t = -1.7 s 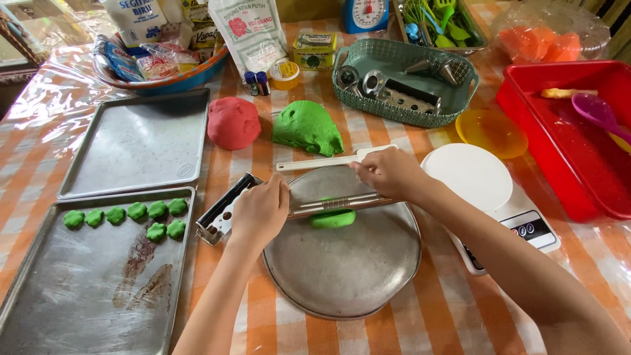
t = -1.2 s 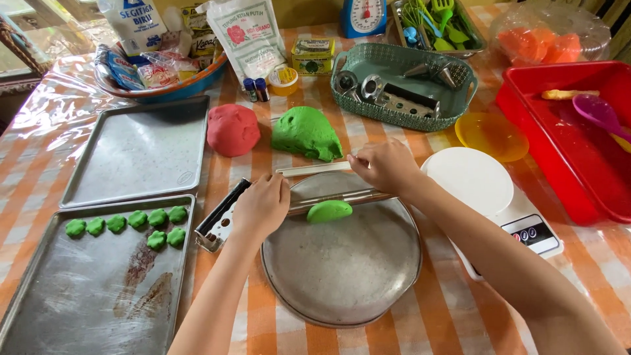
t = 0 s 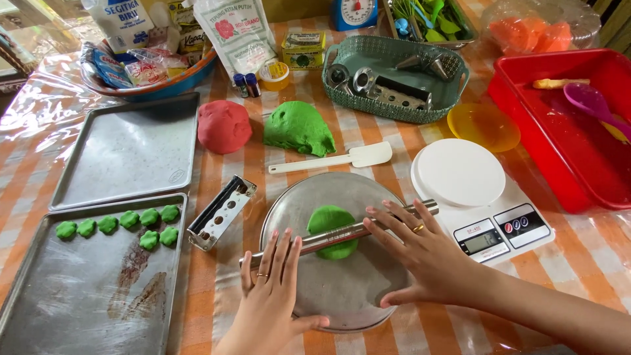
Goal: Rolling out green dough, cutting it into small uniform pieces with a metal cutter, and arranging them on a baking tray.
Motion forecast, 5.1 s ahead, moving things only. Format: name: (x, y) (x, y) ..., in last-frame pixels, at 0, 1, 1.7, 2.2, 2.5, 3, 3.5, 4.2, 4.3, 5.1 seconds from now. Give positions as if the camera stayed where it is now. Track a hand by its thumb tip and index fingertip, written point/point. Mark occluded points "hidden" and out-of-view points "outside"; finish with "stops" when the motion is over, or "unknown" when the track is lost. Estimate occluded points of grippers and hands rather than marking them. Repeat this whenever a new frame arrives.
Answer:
stainless steel rolling pin: (340, 236) (347, 264) (342, 256) (330, 238) (325, 225) (326, 223) (335, 260) (325, 220) (324, 218) (321, 195)
small flattened piece of green dough: (332, 232) (335, 235) (332, 231) (327, 224) (327, 220) (326, 219) (326, 228) stops
left hand: (331, 323)/(297, 241) (312, 306)/(307, 281) (323, 266)/(295, 237) (298, 224)/(284, 216) (282, 207)/(282, 208) (287, 212)/(285, 215) (311, 284)/(300, 246) (295, 240)/(292, 222) (304, 231)/(291, 201) (278, 176)/(277, 182)
right hand: (378, 309)/(364, 222) (378, 307)/(377, 253) (360, 261)/(364, 205) (346, 229)/(363, 211) (341, 199)/(366, 207) (344, 199)/(369, 206) (372, 263)/(360, 232) (366, 227)/(348, 206) (355, 217)/(344, 189) (343, 166)/(358, 173)

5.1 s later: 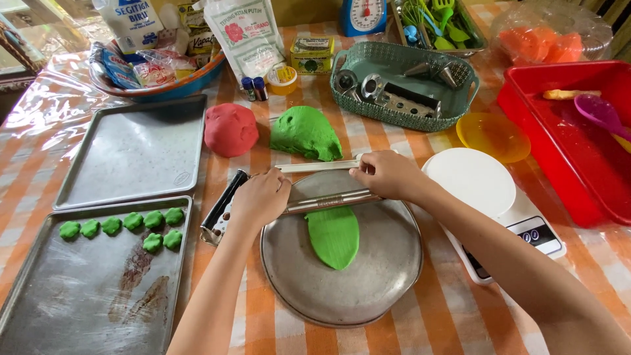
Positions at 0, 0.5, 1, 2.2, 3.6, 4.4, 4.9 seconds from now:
stainless steel rolling pin: (328, 202) (328, 197) (328, 197) (338, 230) (341, 253) (352, 296) (372, 343)
small flattened piece of green dough: (333, 235) (333, 232) (333, 232) (340, 246) stops
left hand: (285, 181)/(283, 187) (285, 179)/(287, 185) (285, 188)/(279, 186) (338, 320)/(301, 234) (322, 275)/(312, 236) (329, 320)/(313, 288) (349, 354)/(335, 328)
right hand: (352, 173)/(366, 180) (353, 165)/(367, 178) (350, 173)/(364, 179) (380, 301)/(369, 206) (383, 255)/(373, 228) (411, 321)/(401, 296) (382, 245)/(369, 223)

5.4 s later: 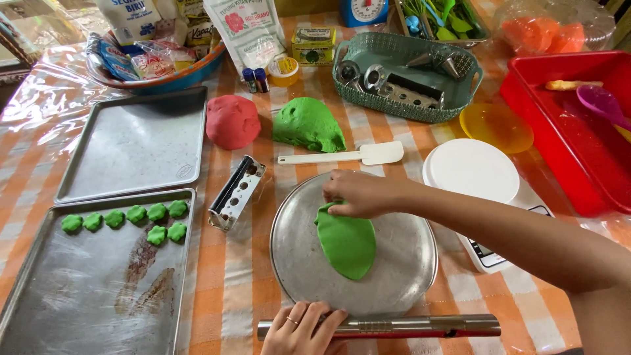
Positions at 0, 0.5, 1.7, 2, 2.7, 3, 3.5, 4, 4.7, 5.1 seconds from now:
stainless steel rolling pin: (379, 327) (378, 334) (357, 316) (347, 253) (342, 248) (336, 248) (338, 241) (334, 226) (332, 207) (337, 206)
small flattened piece of green dough: (346, 241) (357, 258) (340, 230) (340, 232) (339, 230) (340, 229) (338, 225) (338, 224) stops
left hand: (350, 326)/(341, 314) (335, 317)/(341, 318) (350, 327)/(329, 308) (320, 277)/(313, 253) (310, 224)/(292, 217) (310, 211)/(288, 213) (313, 231)/(301, 213) (303, 202)/(294, 209) (290, 173)/(284, 197) (306, 192)/(290, 205)
right hand: (329, 214)/(332, 207) (359, 245)/(355, 242) (427, 318)/(404, 292) (403, 243)/(375, 223) (370, 220)/(372, 194) (367, 201)/(371, 191) (366, 215)/(365, 193) (360, 190)/(366, 190) (350, 160)/(361, 169) (347, 164)/(355, 166)

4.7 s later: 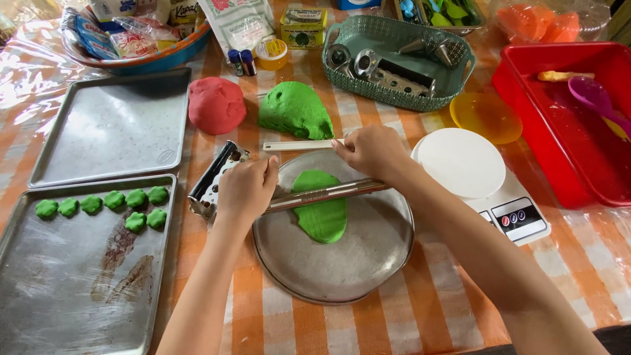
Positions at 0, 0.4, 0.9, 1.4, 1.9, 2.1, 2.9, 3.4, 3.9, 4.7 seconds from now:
stainless steel rolling pin: (317, 195) (322, 194) (324, 227) (321, 207) (320, 200) (316, 203) (329, 230) (335, 247) (340, 262) (364, 298)
small flattened piece of green dough: (320, 207) (321, 208) (334, 241) (333, 239) (335, 240) (332, 238) (347, 261) (353, 276) stops
round metal pan: (333, 226) (333, 226) (349, 261) (347, 261) (347, 261) (347, 261) (363, 280) (372, 294) stops
left hand: (274, 159)/(268, 184) (290, 179)/(274, 193) (300, 210)/(293, 204) (284, 175)/(278, 192) (277, 155)/(271, 168) (282, 174)/(277, 187) (317, 240)/(298, 203) (349, 348)/(301, 234) (353, 352)/(307, 257) (350, 345)/(321, 301)
right hand: (337, 147)/(348, 157) (332, 151)/(342, 153) (341, 194)/(360, 196) (335, 156)/(352, 173) (329, 131)/(351, 149) (332, 144)/(355, 157) (343, 220)/(349, 191) (405, 341)/(366, 225) (403, 341)/(381, 250) (408, 339)/(402, 269)

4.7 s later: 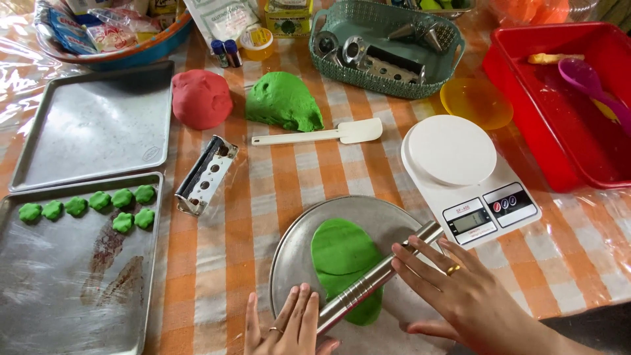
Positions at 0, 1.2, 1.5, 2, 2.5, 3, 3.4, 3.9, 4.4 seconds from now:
stainless steel rolling pin: (357, 292) (324, 251) (303, 203) (303, 193) (310, 237) (306, 235) (314, 244) (320, 258) (331, 272)
small flattened piece of green dough: (347, 269) (338, 262) (310, 216) (308, 215) (314, 229) stops
round metal pan: (362, 288) (356, 276) (324, 239) (324, 237) (331, 255) stops
left hand: (344, 339)/(313, 296) (297, 248)/(280, 207) (267, 192)/(256, 175) (253, 182)/(253, 164) (285, 269)/(266, 224) (302, 285)/(268, 228) (310, 308)/(273, 247) (288, 290)/(272, 254) (270, 296)/(280, 293)
right hand: (402, 330)/(393, 261) (367, 235)/(364, 198) (331, 182)/(336, 165) (333, 166)/(331, 155) (356, 258)/(351, 202) (358, 265)/(352, 203) (364, 294)/(357, 223) (378, 280)/(377, 223) (390, 296)/(385, 250)

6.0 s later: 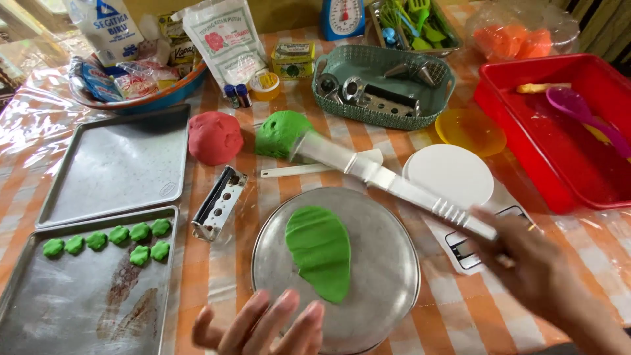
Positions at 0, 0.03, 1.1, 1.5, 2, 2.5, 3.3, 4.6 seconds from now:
stainless steel rolling pin: (406, 192) (438, 149) hidden hidden hidden hidden hidden hidden
small flattened piece of green dough: (319, 251) (319, 251) (325, 255) (318, 261) (318, 266) (323, 270) (323, 262) (320, 261)
right hand: (479, 246)/(479, 216) (499, 227)/(504, 200) (467, 180)/(449, 154) (317, 260)/(303, 222) (305, 268)/(294, 218) (301, 277)/(294, 222) (313, 315)/(290, 247) (355, 313)/(325, 265)

